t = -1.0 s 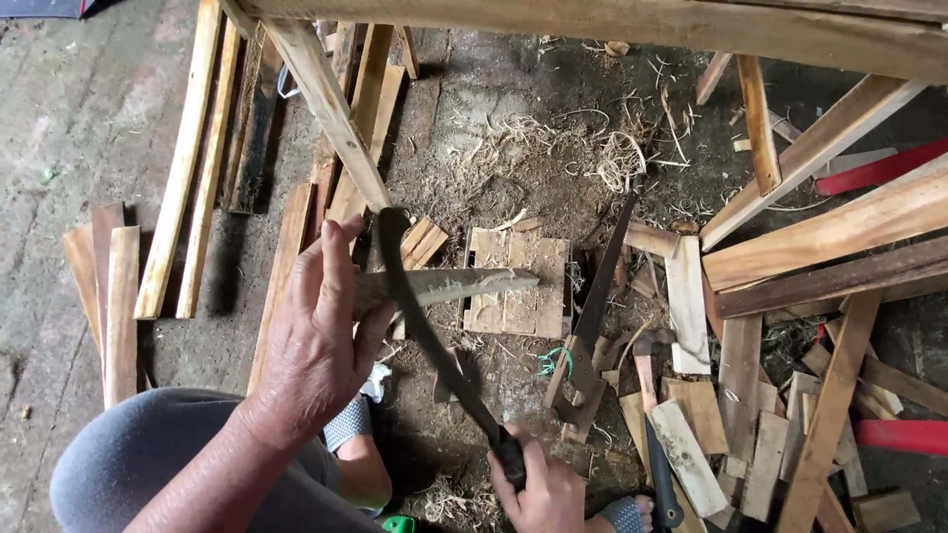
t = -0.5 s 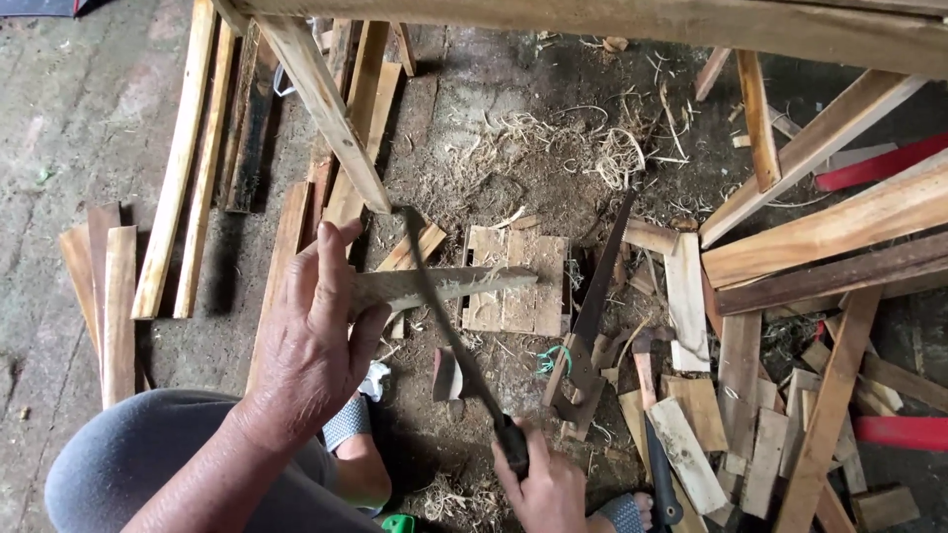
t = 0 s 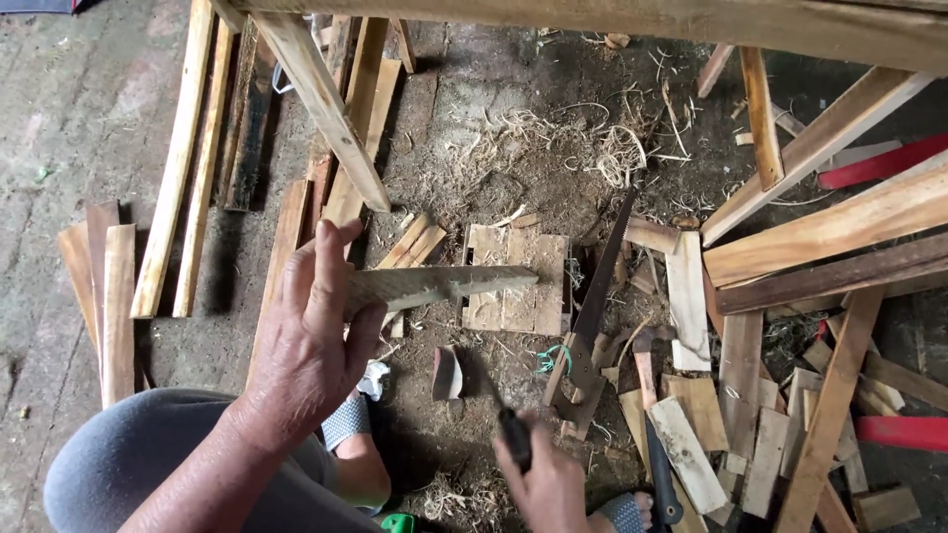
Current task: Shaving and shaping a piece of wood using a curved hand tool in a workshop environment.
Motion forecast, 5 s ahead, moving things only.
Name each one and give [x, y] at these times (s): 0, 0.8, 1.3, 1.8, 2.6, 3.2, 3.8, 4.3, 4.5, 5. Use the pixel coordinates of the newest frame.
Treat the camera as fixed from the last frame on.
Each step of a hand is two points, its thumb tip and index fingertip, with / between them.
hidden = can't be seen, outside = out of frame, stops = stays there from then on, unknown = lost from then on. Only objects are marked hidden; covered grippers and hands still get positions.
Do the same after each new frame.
curved billhook knife with black handle: [486, 379] [520, 347] [509, 346] [532, 357] [519, 356] [520, 355] [509, 342] [519, 332] [500, 338] [486, 346]
tapered wooden slat: [425, 284] [424, 288] [423, 286] [426, 293] [423, 292] [420, 292] [421, 270] [416, 267] stops
left hand: [377, 303]/[332, 223] [382, 308]/[339, 230] [374, 299]/[333, 223] [388, 314]/[360, 240] [397, 317]/[355, 237] [390, 311]/[349, 231] [339, 265]/[325, 240] [329, 260]/[313, 240] [324, 256]/[306, 235] [316, 252]/[301, 237]
right hand: [508, 431]/[527, 419] [525, 418]/[539, 420] [518, 427]/[530, 416] [529, 418]/[507, 414] [519, 426]/[496, 421] [518, 423]/[500, 413] [514, 406]/[528, 373] [514, 394]/[532, 366] [494, 403]/[508, 368] [484, 401]/[497, 362]

